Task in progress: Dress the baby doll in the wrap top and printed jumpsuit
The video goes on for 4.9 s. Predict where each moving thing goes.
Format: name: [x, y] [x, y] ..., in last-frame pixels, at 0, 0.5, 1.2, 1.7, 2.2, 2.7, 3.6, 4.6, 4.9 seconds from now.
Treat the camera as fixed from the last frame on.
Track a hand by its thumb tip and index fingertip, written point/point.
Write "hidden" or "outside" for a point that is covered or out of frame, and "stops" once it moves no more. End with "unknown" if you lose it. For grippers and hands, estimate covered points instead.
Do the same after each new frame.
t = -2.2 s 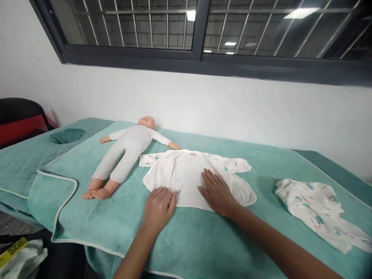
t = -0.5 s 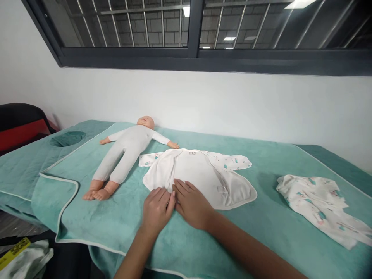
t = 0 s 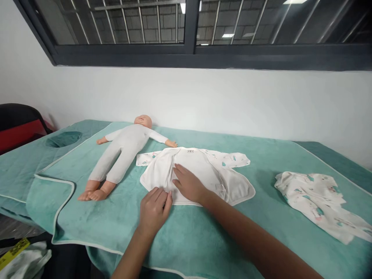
baby doll: [130, 143] [130, 143] [130, 143] [127, 140] [134, 137] [194, 164] [200, 171] stops
white wrap top: [194, 174] [194, 174] [194, 174] [194, 174] [194, 174] [194, 174] [180, 186] [176, 180] [175, 180]
left hand: [169, 194]/[167, 206] [166, 194]/[165, 208] [148, 184]/[148, 194] [113, 148]/[115, 150] [119, 139]/[126, 138] [187, 173]/[180, 161] [177, 167]/[181, 164] [157, 155]/[158, 155] [155, 155]/[157, 155]
right hand: [174, 180]/[172, 169] [168, 198]/[163, 182] [199, 191]/[199, 176] unknown

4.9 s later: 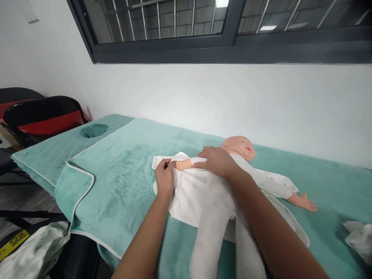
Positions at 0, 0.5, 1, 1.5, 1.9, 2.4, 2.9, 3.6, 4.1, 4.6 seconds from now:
baby doll: [228, 194] [228, 193] [224, 184] [210, 185] [211, 187] [213, 189] [219, 191] [214, 186] [212, 186] [206, 177]
white wrap top: [192, 194] [193, 192] [187, 189] [185, 180] [187, 183] [207, 192] [210, 173] [210, 173] [261, 216] [298, 210]
left hand: [174, 163]/[175, 162] [185, 165]/[185, 167] [187, 161]/[189, 162] [183, 167]/[181, 164] [188, 172]/[187, 176] [206, 170]/[207, 165] [249, 172]/[253, 165] [254, 182]/[259, 170] [244, 167]/[252, 164] [240, 171]/[244, 166]
right hand: [194, 163]/[199, 163] [210, 151]/[209, 153] [231, 151]/[227, 162] [219, 152]/[217, 162] [226, 156]/[225, 164] [229, 159]/[227, 166] [228, 163]/[223, 164] [286, 163]/[268, 172] [254, 178]/[253, 180] [292, 160]/[273, 165]

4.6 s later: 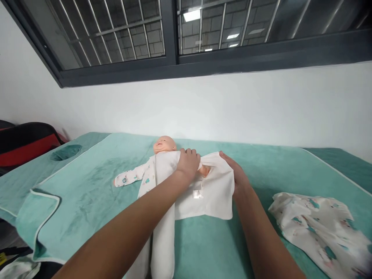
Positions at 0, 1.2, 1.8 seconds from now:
baby doll: [163, 178] [165, 189] [165, 189]
white wrap top: [201, 190] [164, 188] [168, 188]
left hand: [193, 168]/[197, 162] [166, 154]/[167, 151] [171, 153]/[176, 153]
right hand: [216, 152]/[210, 158] [177, 173]/[174, 166] [173, 178]/[169, 167]

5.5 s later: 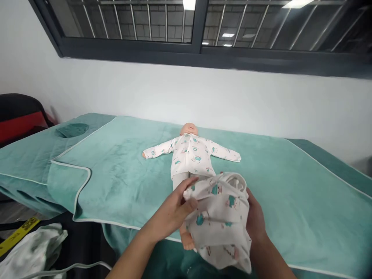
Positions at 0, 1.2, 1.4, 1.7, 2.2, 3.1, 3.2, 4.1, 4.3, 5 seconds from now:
printed jumpsuit pants: [220, 221] [199, 160] [198, 172] [197, 188] [203, 184] [201, 271] [203, 272] [211, 227] [207, 217] [201, 206]
left hand: [199, 197]/[201, 179] [201, 138]/[201, 133] [192, 115]/[194, 112] [211, 152]/[209, 145] [202, 156]/[204, 145] [201, 241]/[207, 232] [200, 241]/[206, 234] [213, 192]/[213, 190] [210, 181]/[210, 180] [207, 181]/[197, 186]
right hand: [237, 186]/[225, 188] [208, 77]/[211, 100] [204, 141]/[200, 139] [214, 110]/[203, 122] [217, 129]/[198, 134] [217, 255]/[202, 241] [215, 252]/[202, 233] [220, 207]/[213, 194] [220, 198]/[213, 187] [219, 183]/[216, 181]

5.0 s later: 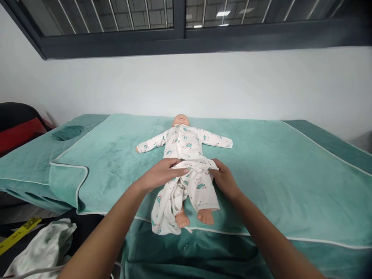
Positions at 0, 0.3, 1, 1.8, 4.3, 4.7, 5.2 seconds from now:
printed jumpsuit pants: [186, 190] [182, 189] [181, 189] [185, 185] [181, 228] [179, 222] [178, 191]
left hand: [190, 167]/[183, 173] [176, 161]/[172, 163] [185, 171]/[185, 172] [174, 158]/[177, 153] unknown
right hand: [208, 169]/[206, 167] [205, 172]/[203, 168] [187, 156]/[184, 157] [183, 185]/[177, 178] [175, 214]/[183, 208] [170, 211]/[176, 204] [183, 174]/[182, 174]

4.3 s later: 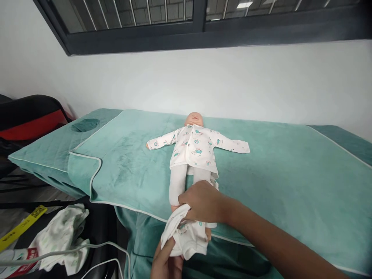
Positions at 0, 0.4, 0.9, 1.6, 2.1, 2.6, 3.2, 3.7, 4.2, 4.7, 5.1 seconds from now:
baby doll: [194, 157] [194, 157] [194, 157] [194, 157] [192, 151] [196, 129] stops
white wrap top: [194, 148] [194, 148] [194, 148] [194, 148] [194, 148] [196, 116] [193, 112] [202, 128] [206, 115] stops
printed jumpsuit pants: [187, 231] [185, 224] [187, 192] [188, 195] [189, 192] [196, 156] [195, 162] [195, 162] [196, 163] [195, 163] [196, 160]
right hand: [183, 216]/[191, 210] [179, 213]/[185, 206] [193, 175]/[192, 175] [199, 170]/[197, 167] [209, 149]/[210, 144] [209, 127]/[209, 124] [198, 133]/[198, 130] [238, 131]/[241, 133] [207, 143]/[210, 143] [210, 143]/[213, 144] [208, 130]/[211, 132]

